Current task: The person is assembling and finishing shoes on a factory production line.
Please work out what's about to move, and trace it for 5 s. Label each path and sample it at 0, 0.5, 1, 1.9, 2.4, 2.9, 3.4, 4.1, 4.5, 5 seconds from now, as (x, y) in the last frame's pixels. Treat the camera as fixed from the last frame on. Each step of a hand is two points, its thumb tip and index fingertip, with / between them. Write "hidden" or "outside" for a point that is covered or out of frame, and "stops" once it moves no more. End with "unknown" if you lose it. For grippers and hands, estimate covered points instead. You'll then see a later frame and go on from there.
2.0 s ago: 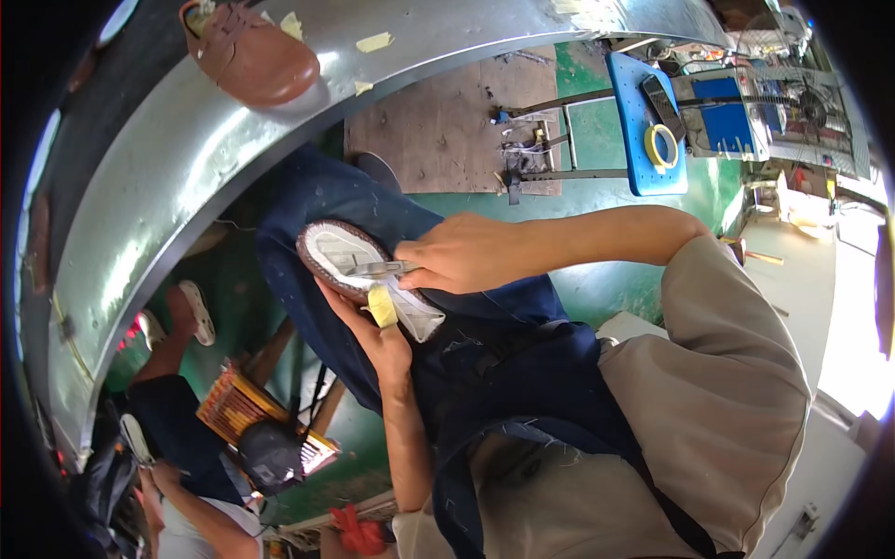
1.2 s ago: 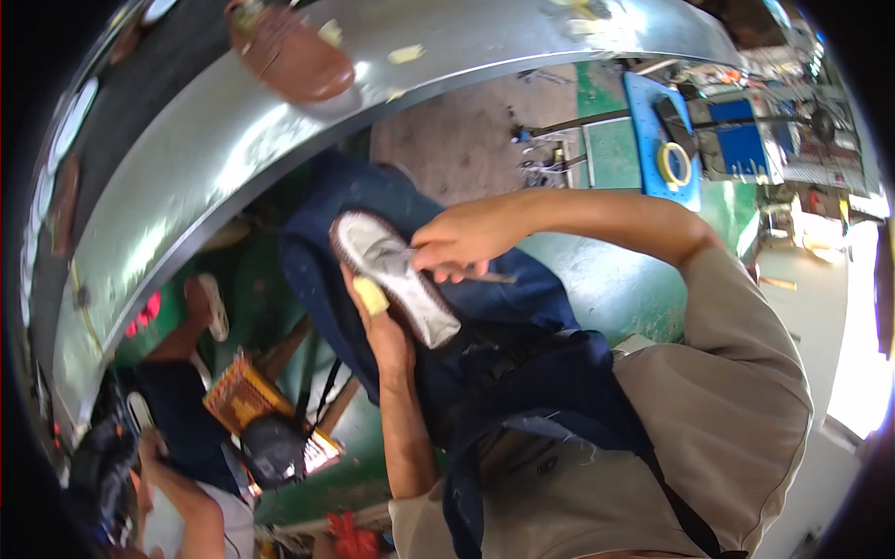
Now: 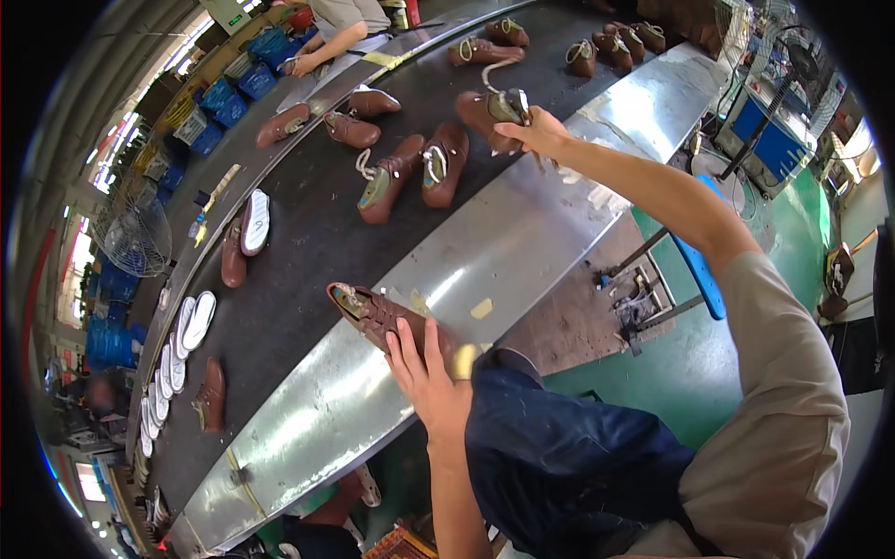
metal lasting pliers: (529, 129) (508, 364) (532, 432) (574, 498) (555, 397) (530, 457) (513, 461) (517, 463) (502, 460) (504, 463)
brown leather shoe: (492, 117) (538, 83) stops
brown leather shoe: (389, 321) (445, 473) (510, 463) (510, 468) (509, 472) (512, 476) (512, 481) (516, 482) (514, 485) (514, 489)
left hand: (446, 358)/(430, 324) (346, 481)/(353, 448) (470, 460)/(458, 446) (471, 460)/(459, 449) (448, 452)/(440, 433) (474, 467)/(457, 443) (481, 470)/(457, 450) (487, 472)/(458, 452) (482, 474)/(456, 459) (474, 508)/(456, 468)
right hand: (494, 131)/(516, 134) (516, 386)/(516, 394) (546, 446)/(555, 437) (609, 497)/(603, 475) (555, 406)/(549, 407) (530, 465)/(543, 471) (519, 471)/(518, 471) (515, 440)/(509, 471) (519, 471)/(524, 456) (526, 473)/(528, 455)

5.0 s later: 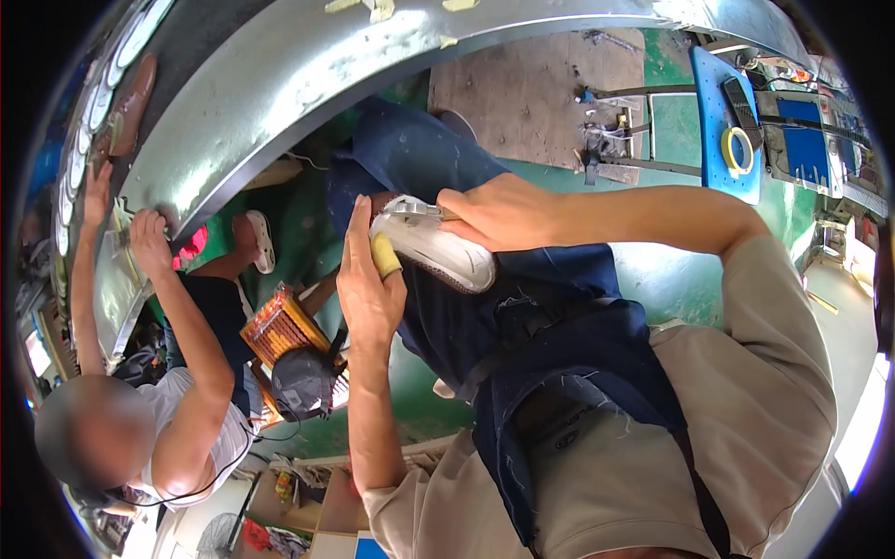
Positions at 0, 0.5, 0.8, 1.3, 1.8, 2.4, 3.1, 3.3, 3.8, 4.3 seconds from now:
metal lasting pliers: (427, 212) (454, 227) (410, 195) outside outside stops
brown leather shoe: (434, 246) (437, 244) (436, 243) (432, 234) (413, 232) hidden hidden hidden (391, 209) (388, 226)
left hand: (372, 268)/(364, 202) (382, 225)/(375, 186) (393, 232)/(379, 178) (404, 203)/(373, 182) (387, 168)/(363, 148) (366, 110)/(343, 95) (347, 137)/(323, 132) (354, 143)/(331, 141) (355, 128)/(333, 127) (363, 192)/(338, 183)
right hand: (449, 237)/(457, 215) (472, 256)/(481, 232) (431, 217)/(444, 197) (381, 40)/(385, 12) unknown

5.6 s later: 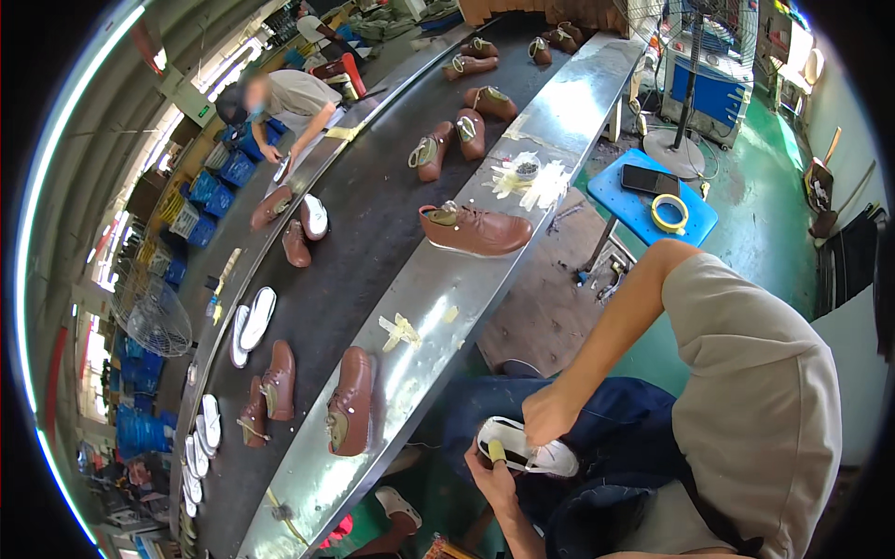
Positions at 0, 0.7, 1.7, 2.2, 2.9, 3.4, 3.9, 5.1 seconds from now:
metal lasting pliers: (531, 447) (532, 446) (544, 437) (517, 442) (510, 407) (499, 410) (519, 418) (554, 443)
brown leather shoe: (526, 447) (516, 441) (537, 442) (543, 449) (534, 490) (519, 491) (541, 447) (547, 444)
left hand: (494, 444)/(477, 436) (518, 462)/(524, 440) (521, 454)/(505, 441) (535, 449)/(490, 444) (490, 474)/(488, 457) (434, 474)/(430, 458) (475, 453)/(488, 431) (526, 465)/(510, 450)
right hand: (544, 438)/(540, 430) (558, 445)/(555, 430) (562, 443)/(563, 434) (538, 442)/(537, 424) (522, 421)/(530, 418) (511, 422)/(519, 421) (535, 435)/(538, 421) (581, 438)/(577, 426)

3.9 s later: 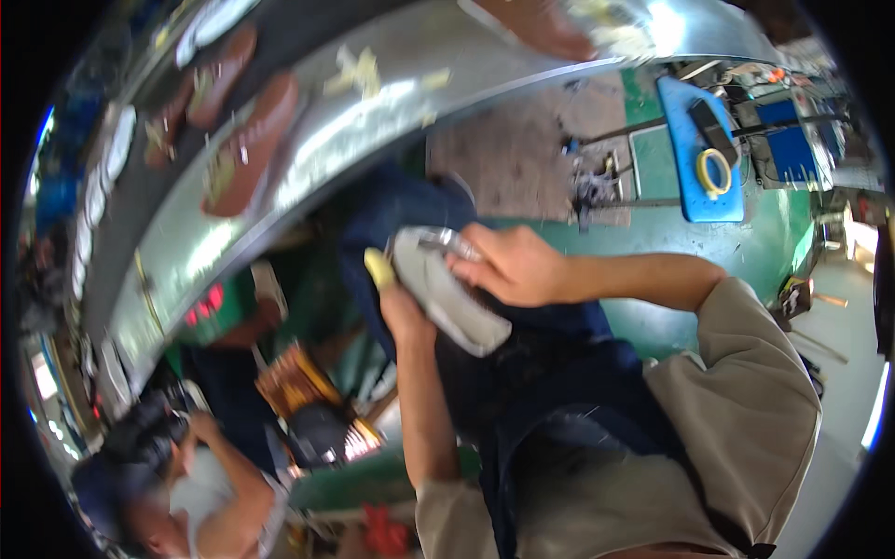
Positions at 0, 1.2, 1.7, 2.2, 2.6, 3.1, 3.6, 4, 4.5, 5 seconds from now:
metal lasting pliers: (450, 245) (475, 297) (451, 316) (449, 301) (446, 305) (469, 271) (443, 299) (418, 272) (489, 276) outside
brown leather shoe: (447, 291) (455, 290) (446, 295) (441, 292) (446, 292) (448, 289) (438, 300) (445, 293) (368, 210) outside
brown leather shoe: (252, 145) (252, 145) (252, 145) (252, 145) (252, 145) (252, 145) (252, 145) (252, 145) (252, 145) (276, 168)
left hand: (374, 262)/(399, 244) (426, 305)/(413, 277) (430, 317)/(412, 296) (439, 316)/(399, 295) (483, 318)/(403, 289) (417, 301)/(406, 272) (405, 294)/(410, 278) (465, 288)/(406, 260) (339, 235)/(330, 212) (294, 209)/(251, 210)
right hand: (457, 275)/(466, 260) (502, 308)/(503, 291) (483, 315)/(485, 297) (466, 313)/(487, 298) (468, 313)/(471, 293) (464, 289)/(476, 290) (451, 311)/(462, 315) (444, 283)/(451, 261) (437, 192)/(411, 229) (382, 23)/(392, 11)

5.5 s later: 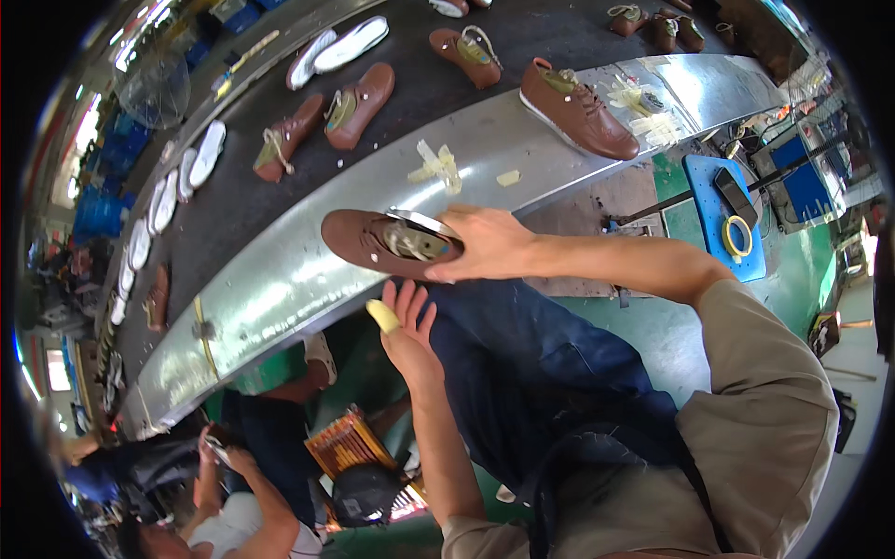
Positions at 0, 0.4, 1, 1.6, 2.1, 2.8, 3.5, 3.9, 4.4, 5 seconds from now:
metal lasting pliers: (427, 222) (522, 419) (531, 406) (502, 300) (480, 309) (478, 313) (512, 302) (513, 335) (499, 343) (497, 352)
brown leather shoe: (392, 243) (489, 349) (497, 343) (507, 363) (502, 360) (511, 358) (513, 353) (514, 355) (513, 362) (522, 362)
left hand: (379, 305)/(393, 282) (456, 348)/(454, 332) (463, 342)/(470, 329) (474, 336)/(457, 309) (461, 349)/(453, 317) (486, 346)/(459, 316) (487, 351)/(460, 322) (487, 352)/(457, 329) (475, 357)/(459, 335) (469, 353)/(463, 325)
right hand: (439, 280)/(443, 226) (546, 397)/(542, 389) (551, 409)/(556, 384) (502, 339)/(509, 310) (502, 344)/(502, 312) (509, 324)/(498, 307) (520, 324)/(531, 325) (522, 356)/(535, 359) (514, 366)/(530, 364) (514, 371)/(524, 359)

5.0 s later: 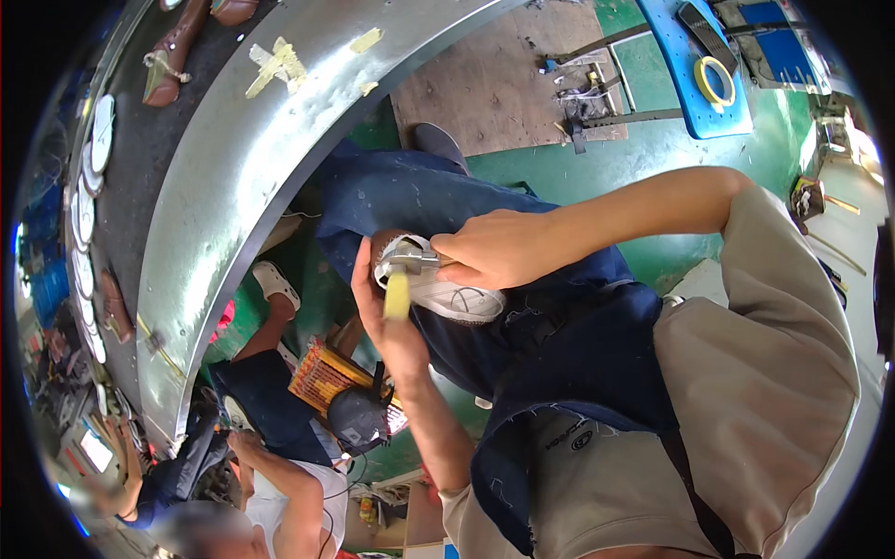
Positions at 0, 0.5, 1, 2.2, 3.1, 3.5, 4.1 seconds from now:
metal lasting pliers: (417, 259) (414, 206) (395, 226) (437, 250) (401, 178) (433, 176) (435, 227)
brown leather shoe: (436, 279) (438, 279) (440, 279) (439, 258) (428, 273) (450, 316) (444, 259)
left hand: (382, 273)/(369, 239) (397, 278)/(371, 226) (394, 257)/(365, 233) (422, 268)/(385, 240) (432, 275)/(384, 245) (429, 367)/(388, 350) (376, 261)/(390, 228)
right hand: (441, 278)/(453, 257) (441, 252)/(447, 226) (421, 248)/(431, 224) (450, 272)/(469, 252) (419, 203)/(440, 192) (435, 200)/(455, 198) (457, 244)/(468, 227)

